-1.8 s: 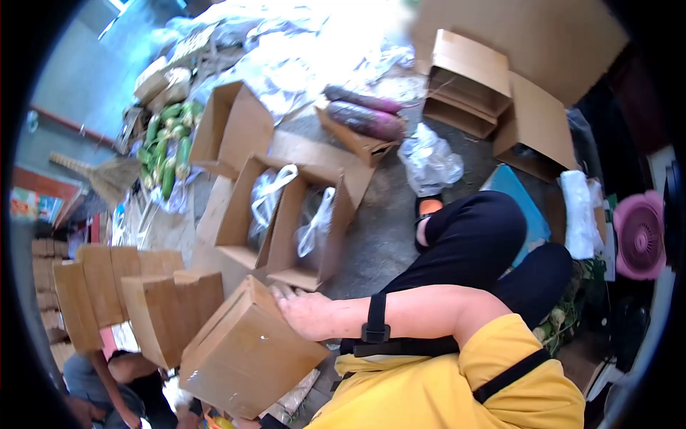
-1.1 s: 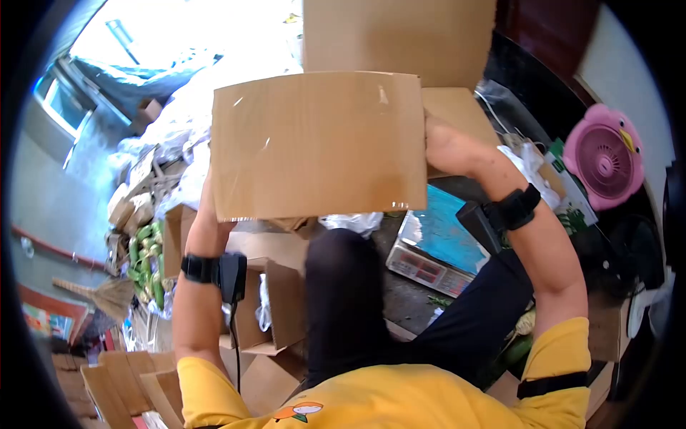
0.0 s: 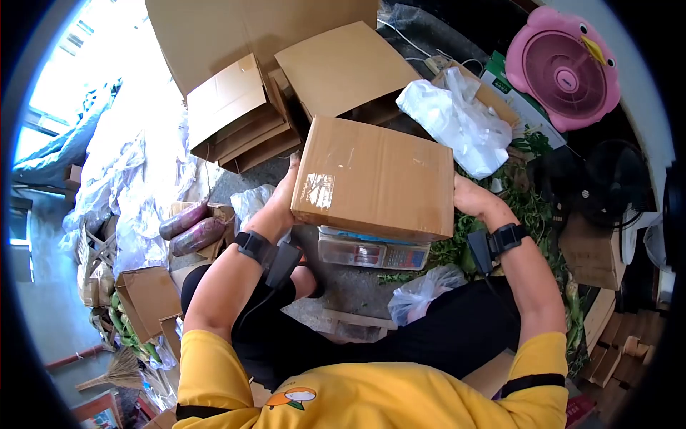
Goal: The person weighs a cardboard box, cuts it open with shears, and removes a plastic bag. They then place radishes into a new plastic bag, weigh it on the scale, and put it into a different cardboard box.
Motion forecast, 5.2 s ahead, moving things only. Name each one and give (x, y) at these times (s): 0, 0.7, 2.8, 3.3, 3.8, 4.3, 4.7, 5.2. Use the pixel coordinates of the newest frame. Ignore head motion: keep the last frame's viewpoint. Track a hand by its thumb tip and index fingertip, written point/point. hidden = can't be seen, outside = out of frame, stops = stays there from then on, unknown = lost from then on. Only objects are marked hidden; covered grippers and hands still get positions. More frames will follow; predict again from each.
taped brown cardboard box: (373, 177) (382, 183) (375, 201) (380, 196) stops
left hand: (294, 155)/(326, 166) (314, 171)/(329, 160) (299, 192)/(297, 186) (280, 161)/(276, 172) (323, 166)/(324, 148) (382, 180)/(389, 162) (389, 157)/(403, 141) (379, 161)/(389, 146)
right hand: (431, 189)/(427, 166) (442, 191)/(449, 160) (439, 250)/(437, 241) (554, 154)/(544, 159) (481, 309)/(485, 297) (465, 267)/(467, 257) (489, 330)/(491, 322) outside

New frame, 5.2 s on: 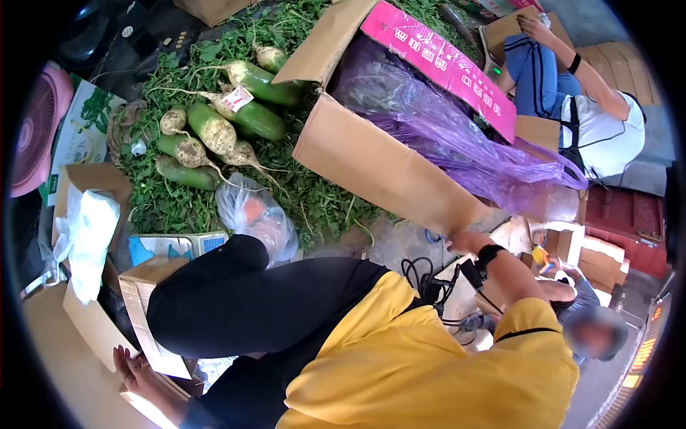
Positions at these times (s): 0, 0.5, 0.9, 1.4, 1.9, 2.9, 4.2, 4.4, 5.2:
taped brown cardboard box: (145, 311) (145, 311) (145, 311) (145, 311) (145, 311) (145, 311) (145, 311) (145, 311) (153, 323)
black-handled shears: hidden hidden hidden hidden hidden (99, 331) (65, 260) (98, 224) (119, 249)
left hand: (126, 359)/(115, 348) (166, 428)/(152, 423) outside outside outside (86, 336)/(84, 327) (103, 351)/(98, 338) (116, 333)/(112, 325) (122, 297)/(117, 285)
right hand: (448, 247)/(448, 244) (437, 242)/(438, 233) (431, 236)/(432, 227) (439, 218)/(441, 205) (517, 186)/(525, 173) (83, 319)/(125, 335) (50, 257)/(63, 250) (86, 215)/(93, 218) (120, 258)/(125, 245)

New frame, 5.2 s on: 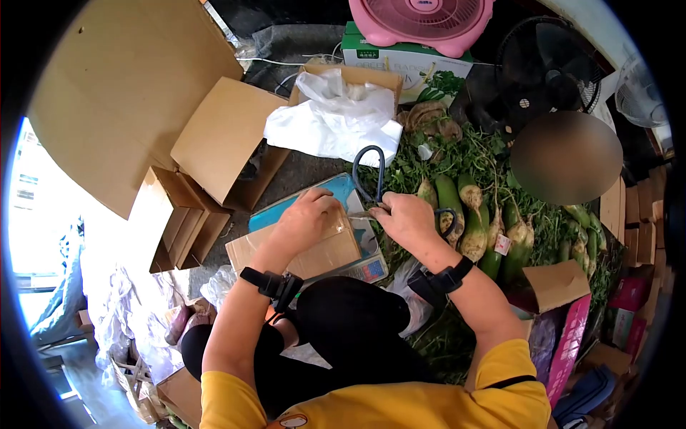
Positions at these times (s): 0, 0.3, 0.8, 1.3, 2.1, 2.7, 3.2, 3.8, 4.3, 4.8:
taped brown cardboard box: (297, 247) (297, 245) (300, 245) (302, 248) (305, 247) (303, 247) (303, 247) (279, 256) (272, 258) (270, 263)
black-handled shears: (384, 207) (380, 206) (377, 200) (364, 210) (365, 208) (371, 215) (377, 226) (367, 185) (208, 246) (206, 270)
left hand: (325, 215)/(336, 205) (326, 212)/(338, 203) (318, 212)/(332, 203) (323, 216)/(336, 209) (318, 216)/(329, 206) (317, 216)/(329, 205) (317, 215)/(327, 202) (236, 276)/(227, 264) (242, 291)/(238, 288) (244, 296)/(239, 291)
right hand: (376, 211)/(389, 213) (375, 208)/(388, 209) (372, 205)/(387, 205) (363, 218)/(372, 214) (365, 216)/(376, 211) (371, 220)/(383, 215) (378, 234)/(388, 231) (369, 192)/(385, 186) (207, 241)/(207, 238) (206, 268)/(209, 267)

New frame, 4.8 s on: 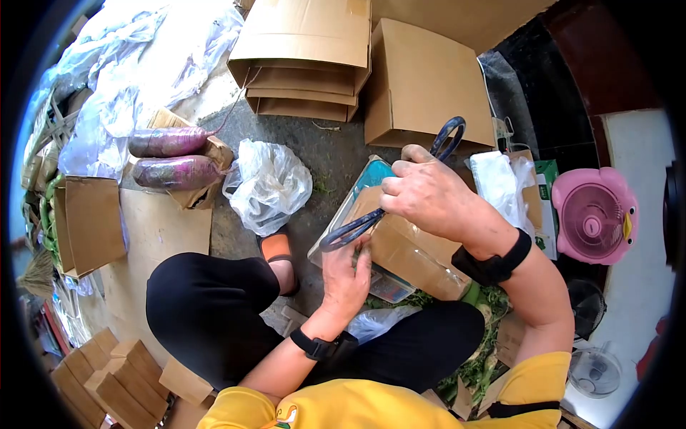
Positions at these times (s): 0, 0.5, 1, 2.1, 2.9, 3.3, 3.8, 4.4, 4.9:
taped brown cardboard box: (411, 247) (410, 247) (414, 243) (407, 242) (412, 240) (414, 240) (420, 242) (420, 248) (430, 251)
black-handled shears: (391, 201) (393, 200) (399, 187) (424, 222) (423, 233) (423, 237) (434, 251) (452, 270) (480, 292)
right hand: (399, 201)/(404, 206) (395, 207)/(404, 209) (402, 194)/(409, 195) (427, 230)/(430, 230) (420, 242)/(422, 240) (417, 242)/(419, 241) (431, 258)/(431, 254) (452, 276)/(451, 274) (479, 295)/(479, 294)

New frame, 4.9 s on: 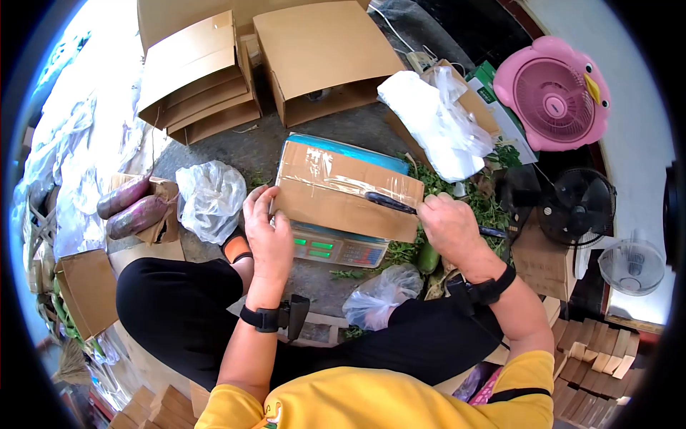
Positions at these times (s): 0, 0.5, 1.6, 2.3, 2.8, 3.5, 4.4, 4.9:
black-handled shears: (429, 214) (475, 226) hidden hidden hidden hidden hidden hidden
small red and white label card: hidden hidden (325, 199) (322, 198) (309, 193) hidden (216, 421) outside
left hand: (276, 214)/(276, 192) (274, 212)/(275, 192) (269, 192)/(273, 197) (308, 227)/(312, 226) (283, 210)/(271, 199) (319, 193)/(320, 180) (212, 426)/(210, 422) outside
right hand: (429, 219)/(427, 217) (473, 229)/(477, 231) (415, 205)/(417, 209) (385, 236)/(379, 225) (388, 232)/(395, 218) (421, 224)/(422, 215) (426, 215)/(422, 204) (424, 224)/(423, 215)

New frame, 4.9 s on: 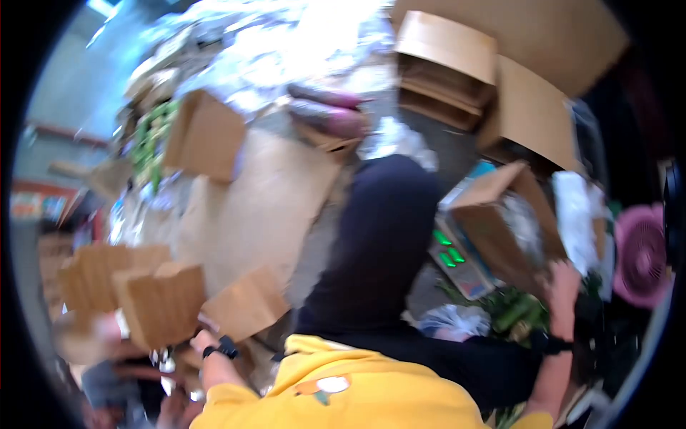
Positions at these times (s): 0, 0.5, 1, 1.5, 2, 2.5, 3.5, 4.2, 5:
taped brown cardboard box: (507, 231) (523, 230) (523, 229) (523, 228) (516, 236) (507, 197) (426, 70) outside (464, 27)
knotted plastic bag of green radishes: (520, 223) (520, 223) (518, 220) (510, 217) (541, 226) (623, 213) (542, 243) (529, 224) (529, 225)
small red and white label card: (236, 332) (346, 356) hidden hidden hidden hidden hidden hidden hidden
left hand: (205, 331)/(202, 330) (420, 116)/(426, 108) (503, 233)/(502, 233) (498, 252)/(500, 239) (484, 242)/(480, 236) (481, 205)/(480, 206) (381, 102)/(391, 92) (417, 20)/(430, 8) (399, 122)/(408, 107)
right hand: (546, 280)/(550, 274) (547, 281)/(550, 273) (525, 241)/(522, 237) (521, 232)/(524, 223) (547, 234)/(547, 228) unknown

